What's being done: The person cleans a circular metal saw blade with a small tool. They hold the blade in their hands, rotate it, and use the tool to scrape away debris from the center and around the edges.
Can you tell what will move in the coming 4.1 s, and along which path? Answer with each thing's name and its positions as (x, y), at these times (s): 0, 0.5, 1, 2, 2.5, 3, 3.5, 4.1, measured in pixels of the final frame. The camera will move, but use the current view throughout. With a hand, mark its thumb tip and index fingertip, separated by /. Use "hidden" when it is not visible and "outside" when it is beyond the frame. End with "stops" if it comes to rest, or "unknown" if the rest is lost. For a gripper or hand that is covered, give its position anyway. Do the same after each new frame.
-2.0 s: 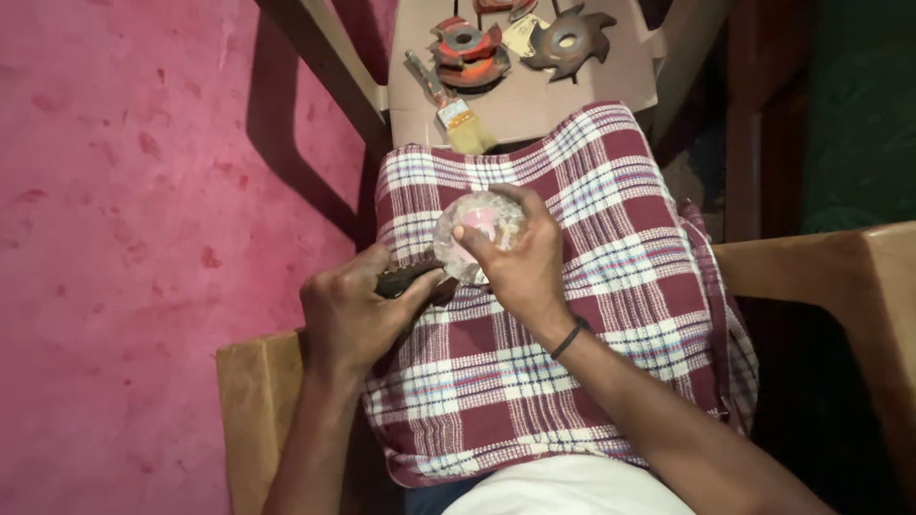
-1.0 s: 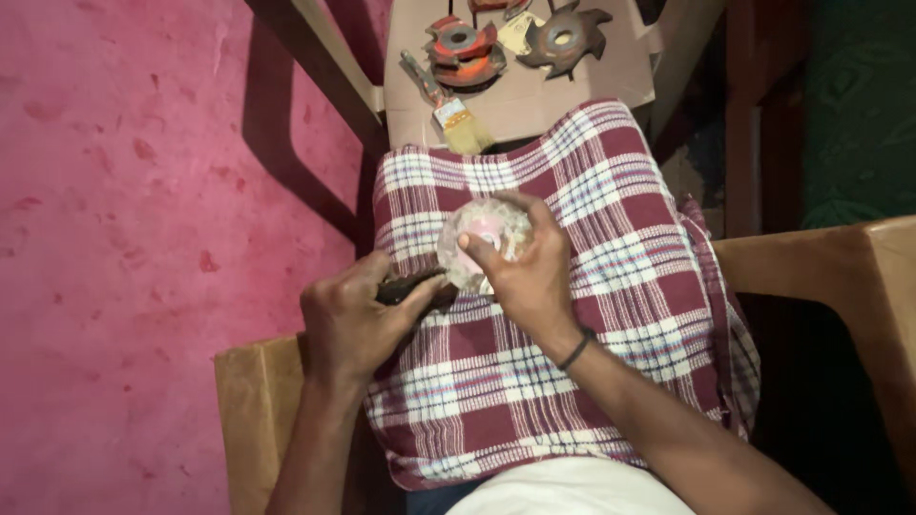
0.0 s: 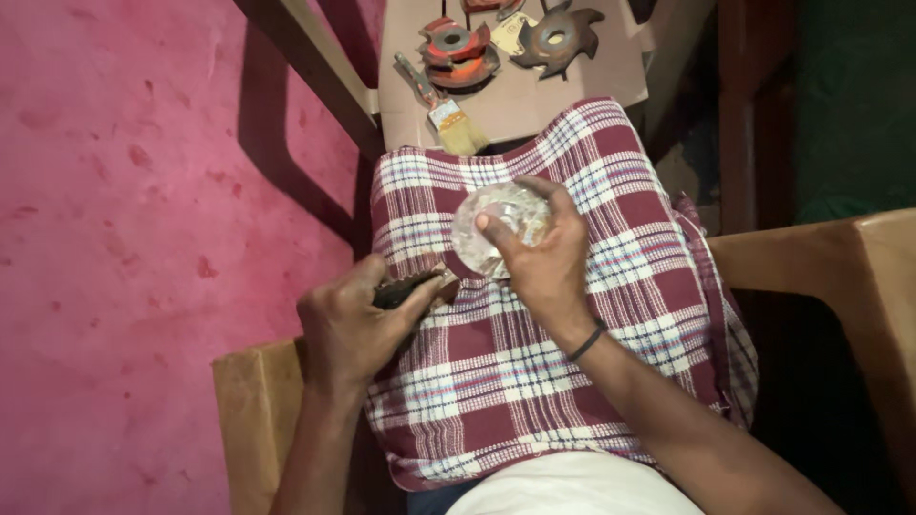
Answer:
round whitish grinding disc with pink center: (499, 229) (482, 244) (480, 243) (475, 237) (474, 234) (483, 246) stops
right hand: (483, 223)/(517, 183) (462, 239)/(494, 195) stops

